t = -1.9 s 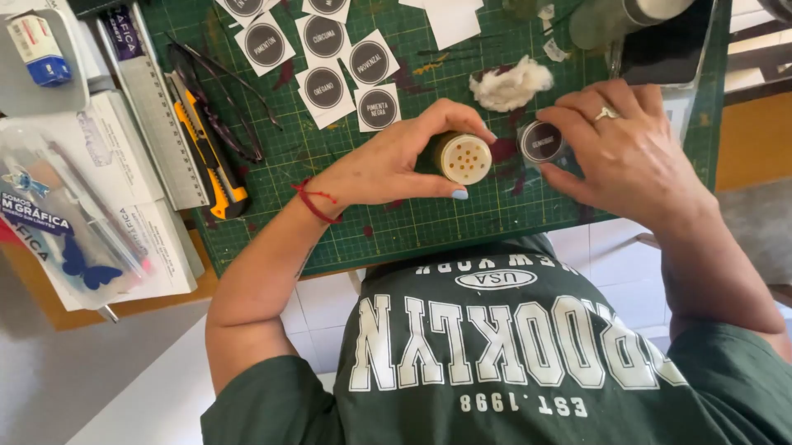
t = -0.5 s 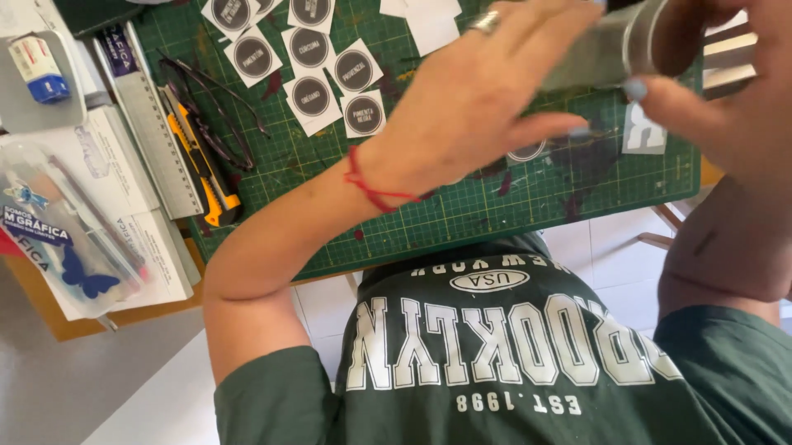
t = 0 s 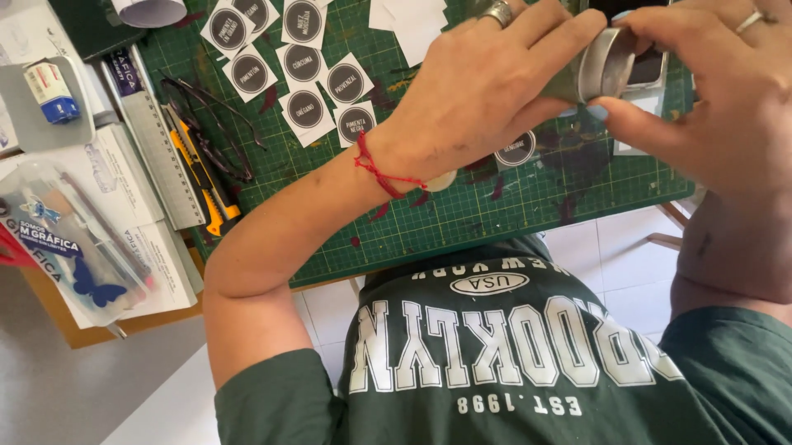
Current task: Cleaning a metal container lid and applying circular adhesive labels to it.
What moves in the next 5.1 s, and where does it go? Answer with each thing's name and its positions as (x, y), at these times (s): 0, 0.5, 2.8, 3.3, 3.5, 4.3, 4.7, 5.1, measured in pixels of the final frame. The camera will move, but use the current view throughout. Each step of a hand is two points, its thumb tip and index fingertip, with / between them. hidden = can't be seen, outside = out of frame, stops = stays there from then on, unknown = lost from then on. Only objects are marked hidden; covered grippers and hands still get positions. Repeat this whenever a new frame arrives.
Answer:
plain round metal lid: hidden hidden (569, 155) (569, 155) (569, 155) (556, 142) (458, 106) (464, 163)
glass jar with plain metal lid: (587, 67) (602, 71) hidden (486, 12) stops
glass jar with black Gengibre label on lid: (515, 147) hidden (617, 77) (589, 58) (578, 51) (536, 22) stops
left hand: (575, 100)/(593, 24) (626, 112)/(609, 15) outside/(533, 35) unknown
right hand: (593, 91)/(628, 26) (632, 89)/(633, 37) (604, 99)/(623, 55) unknown

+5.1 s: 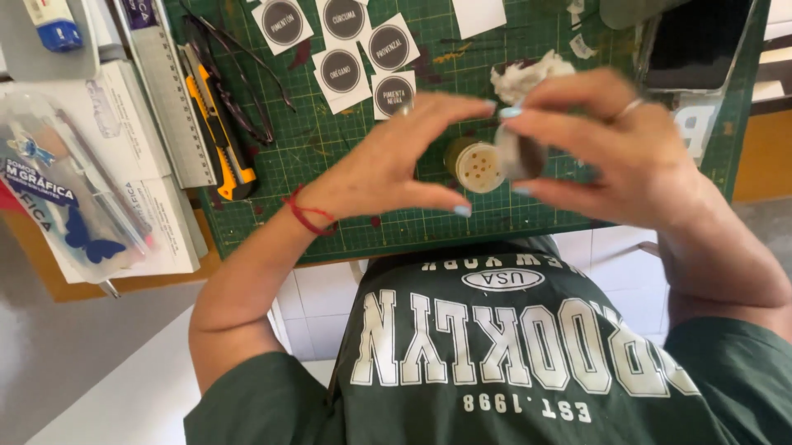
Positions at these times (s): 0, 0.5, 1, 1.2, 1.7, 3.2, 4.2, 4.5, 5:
yellow spice jar with shaker top: (474, 164) (475, 172) (470, 161) (480, 155) (456, 146) (453, 153) (451, 162) (456, 155) (455, 155)
plain round metal lid: (522, 153) (516, 165) (501, 159) (511, 155) (466, 146) (460, 148) (456, 164) (465, 152) (463, 153)
white cotton wad: (530, 77) (530, 77) (530, 77) (530, 77) (508, 92) (457, 173) (433, 137) (449, 168) (493, 136)
left hand: (470, 205)/(491, 115) (484, 201)/(502, 153) (489, 195)/(487, 125) (492, 185)/(489, 123) (480, 178)/(464, 112) (483, 180)/(474, 129) stops
right hand: (519, 183)/(518, 116) (515, 207)/(509, 125) (495, 221)/(484, 116) (479, 190)/(508, 118) (523, 104)/(516, 85) (475, 168)/(460, 166) (446, 129)/(442, 131) (470, 168)/(455, 168) (499, 139)/(500, 141)

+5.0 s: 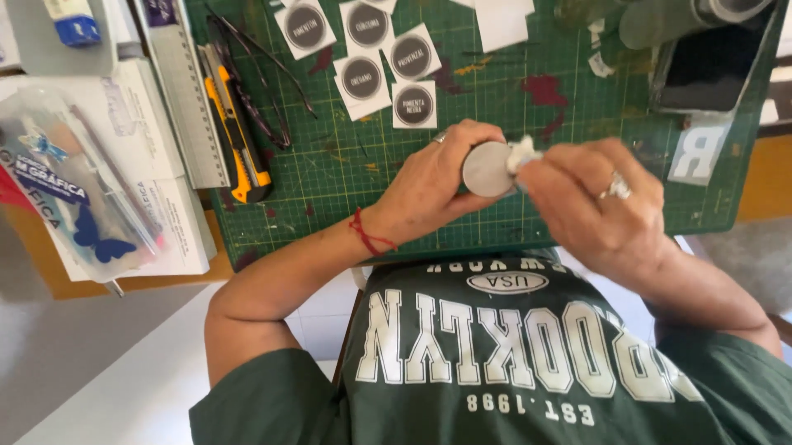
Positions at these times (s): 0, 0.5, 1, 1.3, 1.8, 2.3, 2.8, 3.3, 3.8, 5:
white cotton wad: (522, 155) (572, 93) (581, 81) stops
round black Cúrcuma label: (368, 25) (368, 25) (368, 25) (368, 25) (367, 30) (357, 37) (358, 36) (362, 34) (363, 30) (498, 35)
round black Orégano label on white backing: (360, 78) (360, 78) (360, 78) (361, 84) (362, 92) (364, 100) stops
left hand: (509, 195)/(498, 142) (408, 134)/(431, 59) (335, 24)/outside (367, 40)/outside (365, 44)/(341, 10) (349, 47)/(332, 34) (353, 46)/outside (350, 45)/(346, 14) (346, 45)/(349, 9) (468, 53)/(452, 77)
right hand: (528, 157)/(529, 160) (582, 120)/(573, 96) (577, 120)/(577, 107) (569, 121)/(576, 107) (565, 126)/(572, 108) (562, 126)/(568, 110) (561, 126)/(565, 109) (557, 127)/(562, 110) (556, 125)/(561, 107) (489, 54)/(510, 62)

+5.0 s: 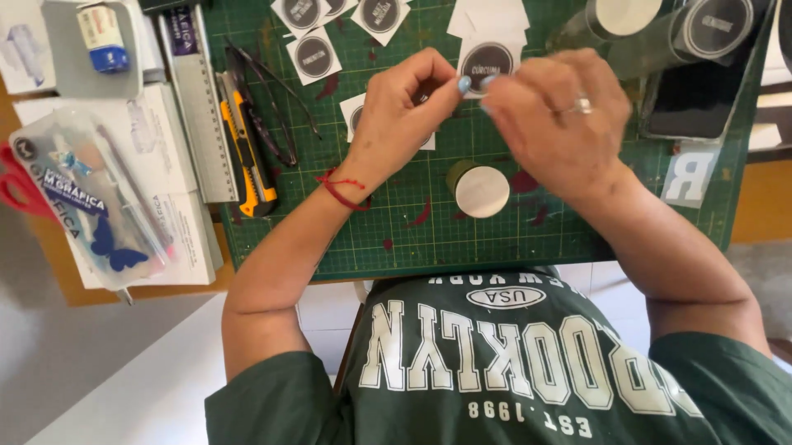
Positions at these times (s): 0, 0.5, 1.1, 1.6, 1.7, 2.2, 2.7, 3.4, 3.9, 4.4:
round black Cúrcuma label: (488, 68) (483, 69) (485, 74) (489, 74) (490, 74) (495, 78) stops
white square label backing paper: (490, 56) (481, 61) (483, 68) (487, 68) (488, 68) (494, 70) (493, 70) (494, 70) (494, 71) (497, 78)
left hand: (463, 82)/(448, 103) (473, 85)/(481, 103) (478, 89)/(480, 104) (479, 94)/(480, 106) (479, 95)/(482, 107) (480, 103)/(488, 113) (479, 99)/(486, 112) (481, 100)/(487, 113) (482, 102)/(487, 113) (482, 108)/(493, 116)
right hand: (482, 83)/(502, 91) (495, 87)/(492, 80) (492, 92)/(494, 90) (493, 94)/(493, 94) (491, 95)/(494, 94) (491, 103)/(495, 99) (491, 106)/(495, 98) (492, 100)/(496, 99) (491, 103)/(497, 100) (495, 108)/(495, 102)

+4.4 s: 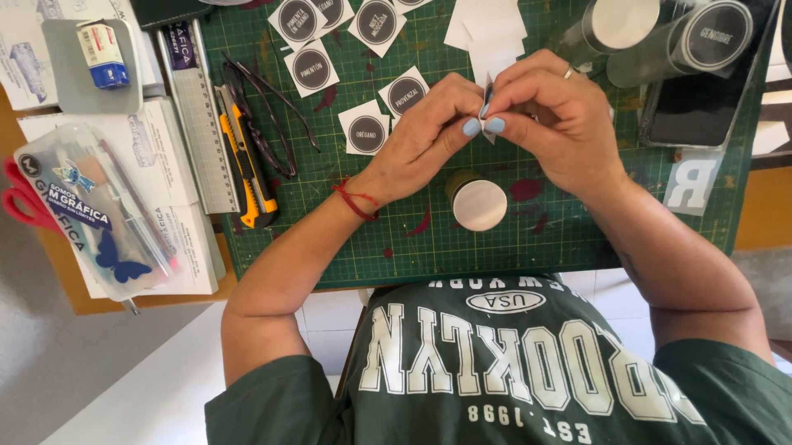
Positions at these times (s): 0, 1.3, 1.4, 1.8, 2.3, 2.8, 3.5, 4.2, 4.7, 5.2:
white square label backing paper: (488, 90) (480, 103) stops

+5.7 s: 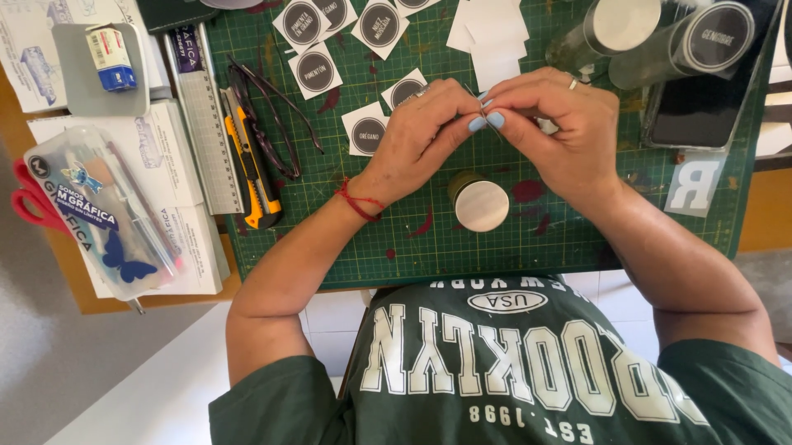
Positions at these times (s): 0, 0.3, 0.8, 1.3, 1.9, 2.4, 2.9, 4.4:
round black Cúrcuma label: (481, 106) (481, 107) (482, 106) (481, 107) (481, 104) (477, 100) (487, 107) (507, 159)
white square label backing paper: (483, 109) (483, 109) (483, 108) (484, 108) (484, 107) (479, 104) (503, 94) (504, 71)
left hand: (476, 119)/(479, 128) (475, 119)/(477, 127) (476, 118)/(480, 124) (475, 121)/(481, 126) (476, 121)/(484, 123) (474, 114)/(477, 114) (465, 110)/(466, 117) (470, 163)/(476, 164)
right hand: (489, 109)/(489, 109) (490, 110)/(487, 108) (490, 110)/(487, 113) (490, 110)/(488, 113) (493, 106)/(490, 110) (488, 111)/(484, 105) (527, 93)/(519, 89) (533, 223)/(585, 158)

